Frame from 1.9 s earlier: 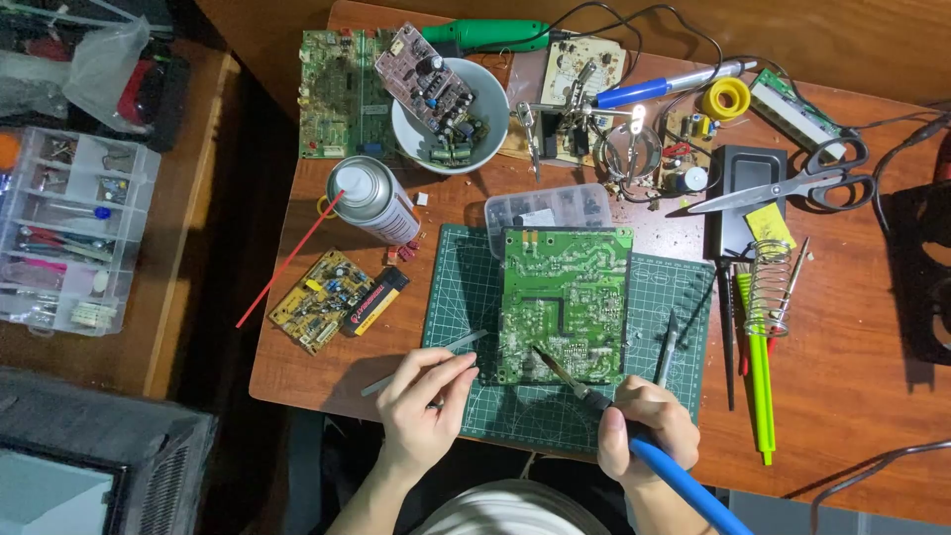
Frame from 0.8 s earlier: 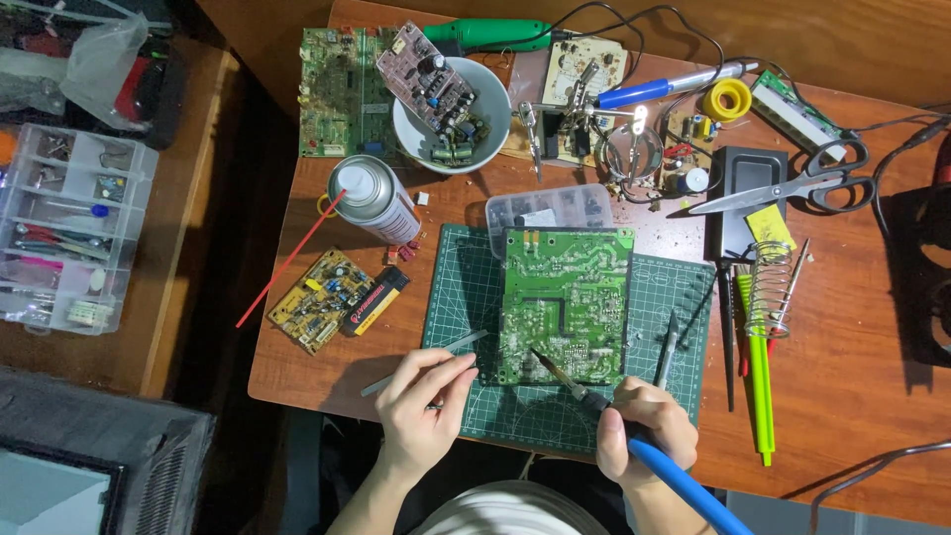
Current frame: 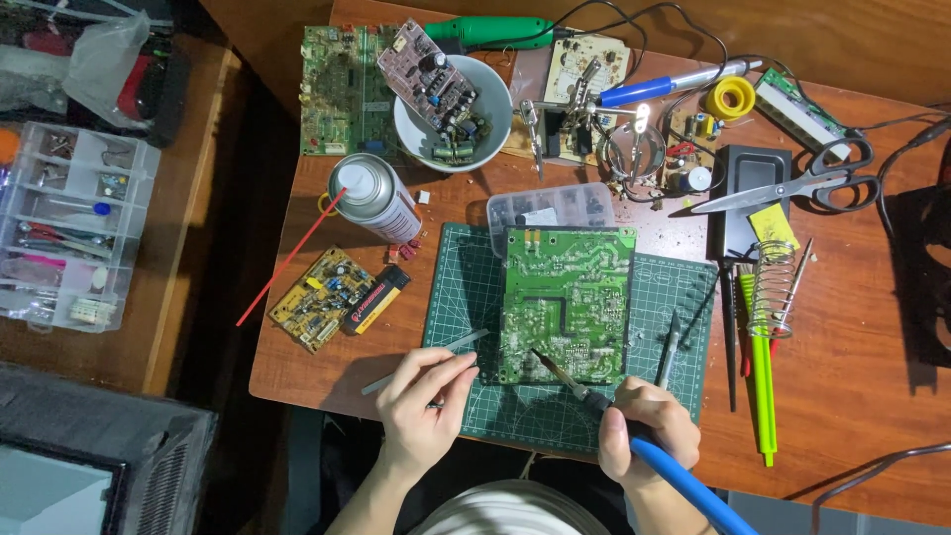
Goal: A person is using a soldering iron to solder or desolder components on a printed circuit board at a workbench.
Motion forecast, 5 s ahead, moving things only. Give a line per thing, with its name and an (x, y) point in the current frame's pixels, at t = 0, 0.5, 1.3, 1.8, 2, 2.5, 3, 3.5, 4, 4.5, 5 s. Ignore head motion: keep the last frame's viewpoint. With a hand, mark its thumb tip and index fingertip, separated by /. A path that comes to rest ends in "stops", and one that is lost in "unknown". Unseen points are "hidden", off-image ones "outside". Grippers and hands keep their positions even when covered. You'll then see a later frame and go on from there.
blue-handled soldering iron with black collar: (642, 447) (646, 451) (646, 458) (640, 454) (638, 452) (642, 457) (638, 455) (660, 463) (668, 475) (641, 460) (635, 456)
black tweezers: (478, 361) (479, 360) (481, 359) (482, 361) (481, 361) (482, 361) (481, 361) (495, 354) (500, 351) (492, 350) (490, 349)
left hand: (469, 367)/(472, 357) (469, 368)/(472, 358) (472, 365)/(475, 355) (475, 370)/(478, 358) (474, 368)/(477, 358) (474, 369)/(477, 357) (474, 368)/(477, 358) (486, 362)/(489, 351) (488, 357)/(493, 348) (483, 357)/(486, 345) (481, 356)/(484, 343)
right hand: (616, 412)/(621, 420) (623, 415)/(628, 424) (620, 421)/(626, 431) (613, 416)/(618, 426) (609, 413)/(614, 421) (617, 419)/(621, 428) (612, 418)/(620, 428) (638, 423)/(642, 432) (645, 435)/(647, 444) (613, 424)/(617, 433) (609, 421)/(615, 430)

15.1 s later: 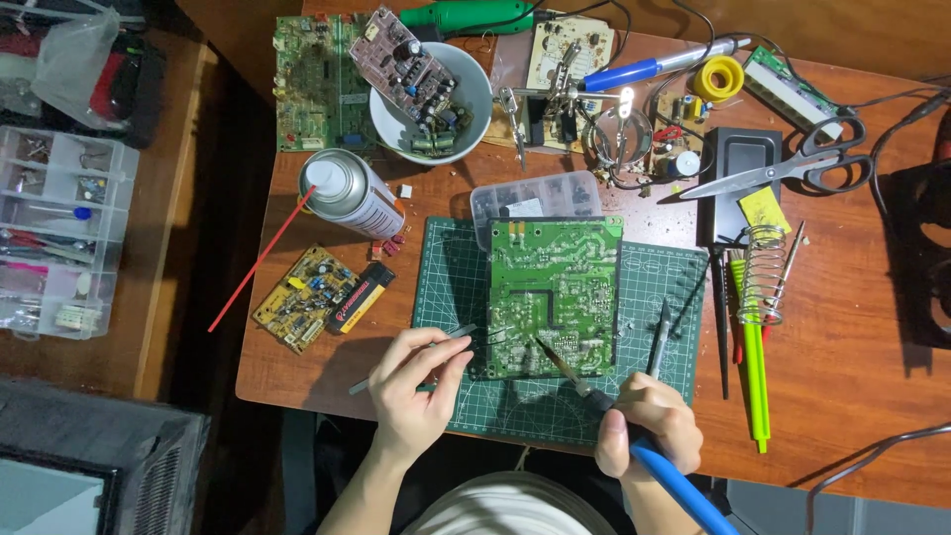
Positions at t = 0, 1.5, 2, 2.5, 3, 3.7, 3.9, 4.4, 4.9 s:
black tweezers: (473, 346) (511, 345) (511, 343) stops
left hand: (463, 351)/(466, 341) (496, 349)/(504, 342) (495, 348)/(503, 341) (496, 348)/(501, 340) stops

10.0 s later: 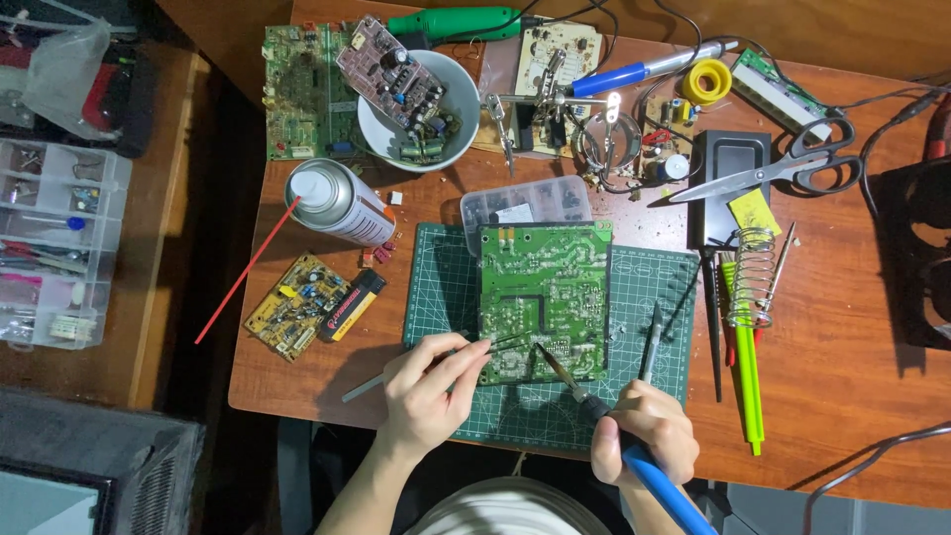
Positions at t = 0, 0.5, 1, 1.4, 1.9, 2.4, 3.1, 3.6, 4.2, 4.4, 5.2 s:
blue-handled soldering iron with black collar: (633, 458) (631, 460) (664, 472) (727, 478) (735, 481) (725, 477) (685, 473) (653, 462) (640, 457) stops
black tweezers: (492, 346) (491, 345) (492, 346) (535, 405) (558, 407) (555, 408) (504, 374) (501, 355) stops
left hand: (483, 352)/(486, 341) (483, 351)/(486, 340) (483, 351)/(486, 342) (528, 413)/(527, 403) (550, 411)/(553, 404) (540, 413)/(548, 411) (492, 379)/(494, 375) (491, 361)/(494, 354) stops
right hand: (607, 421)/(614, 428) (604, 420)/(611, 428) (645, 431)/(643, 440) (720, 441)/(722, 451) (724, 440)/(724, 449) (711, 437)/(712, 446) (665, 433)/(667, 436) (623, 424)/(630, 430) (611, 419)/(617, 426) stops

